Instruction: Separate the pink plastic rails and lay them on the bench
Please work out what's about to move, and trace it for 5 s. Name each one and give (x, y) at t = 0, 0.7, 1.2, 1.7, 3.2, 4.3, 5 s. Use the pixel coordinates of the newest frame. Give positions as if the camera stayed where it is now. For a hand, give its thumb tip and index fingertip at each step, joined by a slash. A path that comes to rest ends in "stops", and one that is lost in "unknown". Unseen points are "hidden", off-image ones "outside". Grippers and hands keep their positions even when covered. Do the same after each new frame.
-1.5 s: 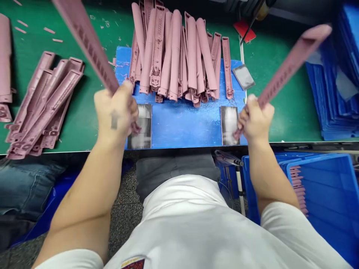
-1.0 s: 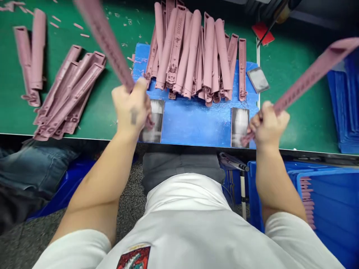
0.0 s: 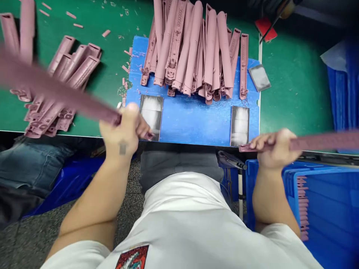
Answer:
pink plastic rail: (67, 96) (98, 44) (127, 113) (76, 130) (88, 58) (116, 52) (127, 44)
pink plastic rail: (306, 143) (301, 88) (283, 123) (309, 125) (330, 91) (279, 79) (277, 67)
left hand: (139, 100)/(133, 128) (129, 60)/(134, 95) (127, 128)/(136, 127) (132, 110)/(125, 109) (102, 66)/(108, 85) (139, 64)/(129, 70) (139, 59)/(130, 65)
right hand: (274, 129)/(262, 143) (276, 88)/(266, 109) (274, 138)/(270, 134) (278, 114)/(274, 115) (316, 85)/(290, 110) (267, 67)/(263, 88) (267, 66)/(264, 81)

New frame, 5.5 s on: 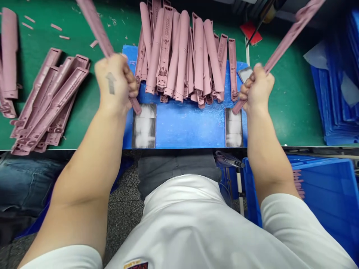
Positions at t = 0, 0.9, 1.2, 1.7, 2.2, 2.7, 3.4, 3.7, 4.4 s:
pink plastic rail: (104, 41) (59, 183) (35, 48) (29, 72) (92, 148) (130, 195) hidden hidden hidden
pink plastic rail: (278, 54) (293, 151) (299, 92) (290, 105) (294, 179) (259, 189) hidden hidden hidden
pair of pink plastic rails: (8, 60) (8, 60) (8, 60) (8, 60) (8, 60) (8, 60) (8, 60) (8, 60) (60, 77)
left hand: (126, 63)/(118, 73) (119, 122)/(124, 139) (109, 73)/(117, 101) (116, 99)/(121, 125) unknown
right hand: (260, 61)/(253, 80) (272, 120)/(256, 131) (283, 84)/(264, 107) (260, 110)/(259, 126) (264, 153)/(252, 156) (241, 150)/(235, 148) (212, 49)/(204, 47) (215, 61)/(198, 53) (95, 116)/(120, 119)

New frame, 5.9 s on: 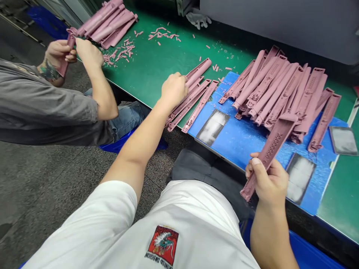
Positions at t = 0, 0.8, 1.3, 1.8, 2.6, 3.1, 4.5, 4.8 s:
pink plastic rail: (270, 153) (274, 152) (266, 149) (241, 147) (331, 158) outside outside outside
pink plastic rail: hidden hidden (183, 103) (172, 92) (187, 91) (208, 70) (195, 91) (213, 68)
pair of pink plastic rails: (192, 78) (191, 78) (189, 85) stops
left hand: (185, 91)/(187, 88) (181, 96)/(183, 99) (164, 117)/(159, 122) (130, 92)/(142, 108) (209, 95)/(209, 112) (215, 82)/(209, 101) (229, 83)/(213, 96) (231, 78)/(222, 90)
right hand: (252, 159)/(250, 158) (253, 158)/(252, 158) (247, 156)/(247, 155) (228, 149)/(228, 150) (291, 163)/(281, 166) outside outside outside

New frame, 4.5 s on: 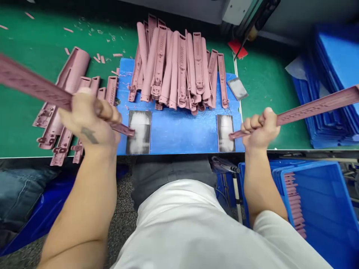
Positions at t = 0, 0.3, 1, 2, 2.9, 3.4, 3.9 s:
pink plastic rail: (297, 114) (288, 100) (260, 69) (294, 87) (288, 152) (291, 170) (268, 161)
pink plastic rail: (59, 97) (65, 50) (102, 48) (53, 64) (19, 179) (43, 191) hidden
left hand: (96, 67)/(92, 93) (104, 58)/(101, 80) (124, 60)/(116, 68) (106, 55)/(108, 93) (110, 118)/(110, 142) (118, 138)/(115, 153) unknown
right hand: (283, 64)/(265, 93) (265, 71)/(255, 100) (248, 69)/(247, 84) (277, 72)/(260, 103) (260, 125)/(249, 137) (256, 139)/(245, 148) (252, 131)/(241, 136)

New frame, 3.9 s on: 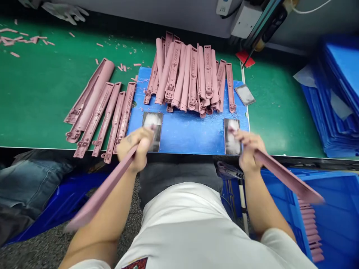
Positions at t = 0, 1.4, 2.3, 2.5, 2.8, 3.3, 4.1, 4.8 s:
pink plastic rail: (275, 167) (302, 103) (300, 94) (299, 110) (261, 91) (259, 94) (295, 132) (294, 127)
pink plastic rail: hidden hidden (101, 71) (102, 84) (137, 74) (134, 77) (86, 121) (95, 128)
right hand: (258, 137)/(247, 142) (305, 99)/(275, 118) (296, 98)/(269, 117) (280, 90)/(264, 115) (251, 85)/(251, 99) (248, 86)/(250, 104) (277, 104)/(266, 126) (277, 115)/(256, 128)

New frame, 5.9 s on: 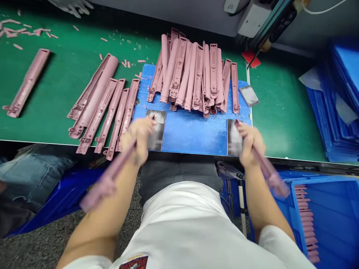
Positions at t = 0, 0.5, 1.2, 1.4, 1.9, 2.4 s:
pink plastic rail: (130, 107) (130, 107) (130, 107) (130, 107) (125, 111) (167, 86)
pink plastic rail: (111, 115) (111, 115) (111, 115) (111, 115) (94, 106) (53, 74)

